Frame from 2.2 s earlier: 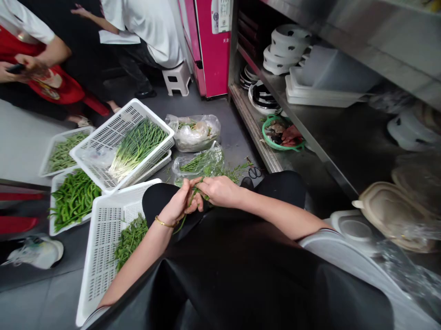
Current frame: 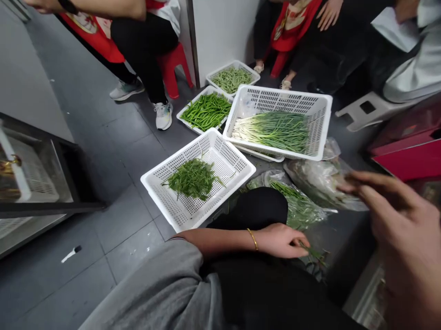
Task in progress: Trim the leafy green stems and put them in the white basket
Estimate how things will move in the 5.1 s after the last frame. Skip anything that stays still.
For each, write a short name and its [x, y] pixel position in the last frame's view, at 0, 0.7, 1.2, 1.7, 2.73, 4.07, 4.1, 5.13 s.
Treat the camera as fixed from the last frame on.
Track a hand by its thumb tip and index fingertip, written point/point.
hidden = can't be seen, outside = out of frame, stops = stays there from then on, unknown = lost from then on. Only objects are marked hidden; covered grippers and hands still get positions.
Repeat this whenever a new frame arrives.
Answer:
clear plastic bag of greens: [293, 200] [308, 194] [286, 191] [288, 189] [288, 196] hidden hidden [284, 192]
left hand: [309, 256]/[311, 249] [305, 182]/[303, 182] [273, 180]/[266, 179] [270, 175]/[270, 172] [273, 185]/[272, 186] unknown
right hand: [352, 194]/[349, 180] [297, 232]/[294, 230] [290, 218]/[289, 216] [286, 184]/[285, 178] [282, 193]/[279, 193] [286, 193]/[283, 190] stops

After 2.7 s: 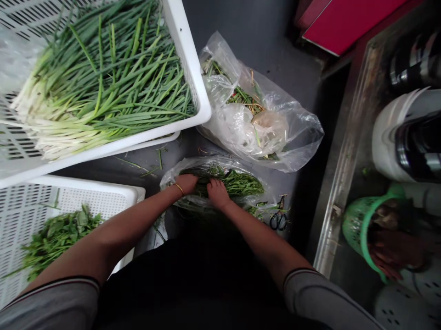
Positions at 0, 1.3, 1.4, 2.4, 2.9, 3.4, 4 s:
large bunch of leafy green stems: [227, 183] [213, 179] [213, 180] [213, 178] [212, 180] [211, 182] [214, 175]
right hand: [209, 189]/[208, 186] [214, 185]/[210, 180] [214, 185]/[210, 180] [213, 184]/[210, 178] [209, 187]/[207, 182] [218, 186]/[211, 183] [221, 179]/[216, 174]

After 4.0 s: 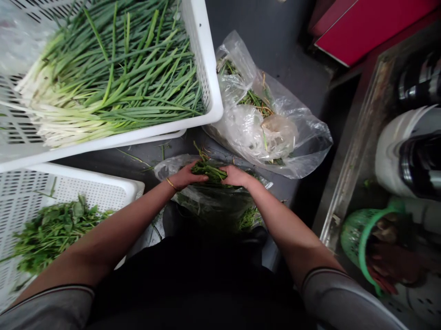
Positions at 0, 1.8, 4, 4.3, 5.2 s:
clear plastic bag of greens: [214, 188] outside hidden outside outside
left hand: [206, 181]/[209, 167] outside unknown

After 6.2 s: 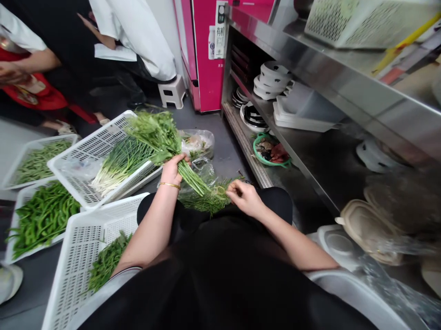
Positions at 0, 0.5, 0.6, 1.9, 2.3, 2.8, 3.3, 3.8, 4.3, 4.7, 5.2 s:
large bunch of leafy green stems: [170, 148] [174, 148] [155, 142] [189, 159] [158, 130] [185, 144] [188, 144] [199, 157] [191, 157] [197, 157] [198, 159]
left hand: [186, 154]/[185, 157] [188, 154]/[186, 155] [175, 151]/[174, 153] [212, 199]/[216, 186] [189, 185]/[194, 174] [210, 169]/[207, 161] [210, 186]/[211, 176] [210, 199]/[213, 191] [202, 194]/[209, 182] [205, 199]/[212, 187] [203, 198]/[211, 185]
right hand: [227, 193]/[230, 196] [210, 192]/[212, 182] [211, 204]/[216, 207] [199, 202]/[198, 199] [208, 206]/[207, 207] [204, 204]/[209, 208] [200, 206]/[203, 214] [227, 166]/[228, 172] [235, 156]/[232, 158] [220, 149]/[221, 149] [225, 155]/[221, 158]

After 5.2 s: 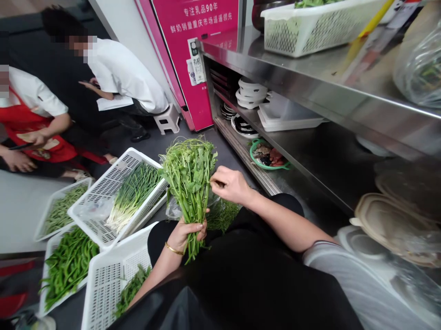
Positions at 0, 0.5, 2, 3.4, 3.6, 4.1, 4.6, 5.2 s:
large bunch of leafy green stems: [192, 188] [192, 188] [187, 190] [186, 197] [188, 195] [188, 197] [188, 190] [181, 197]
left hand: [202, 227]/[209, 210] [207, 220]/[210, 214] [201, 222]/[202, 217] [202, 223]/[199, 225] [203, 222]/[201, 224] [203, 223]/[199, 224] [203, 222]/[199, 224] [194, 216]/[192, 214]
right hand: [213, 181]/[211, 184] [208, 195]/[208, 193] [237, 200]/[247, 206] [203, 194]/[208, 195] [209, 190]/[212, 188] [213, 186]/[218, 189] [207, 197]/[211, 199] [223, 201]/[221, 197]

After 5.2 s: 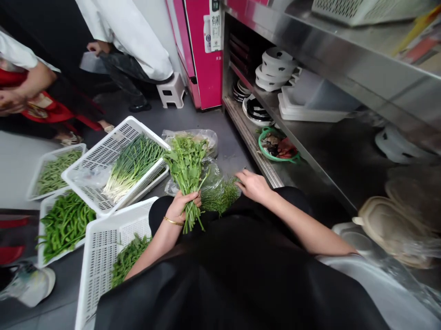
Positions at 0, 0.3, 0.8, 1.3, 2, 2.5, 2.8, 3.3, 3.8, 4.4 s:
large bunch of leafy green stems: [187, 174] [190, 177] [189, 178] [184, 175] [173, 163] [188, 171] [191, 168] [199, 169] [192, 170] [199, 172]
left hand: [200, 195]/[198, 193] [201, 200]/[197, 199] [199, 202]/[196, 200] [200, 190]/[201, 189] [189, 194]/[192, 182] [201, 207]/[203, 208] [205, 206]/[208, 202] [204, 211]/[209, 209] [196, 212]/[200, 211] [201, 216]/[202, 214]
right hand: [231, 184]/[228, 180] [214, 188]/[212, 187] [217, 182]/[219, 187] [177, 176]/[183, 170] [224, 183]/[229, 184] [213, 175]/[213, 175] [205, 177]/[216, 179] [232, 174]/[225, 174] [223, 163]/[222, 167] [239, 153]/[236, 162]

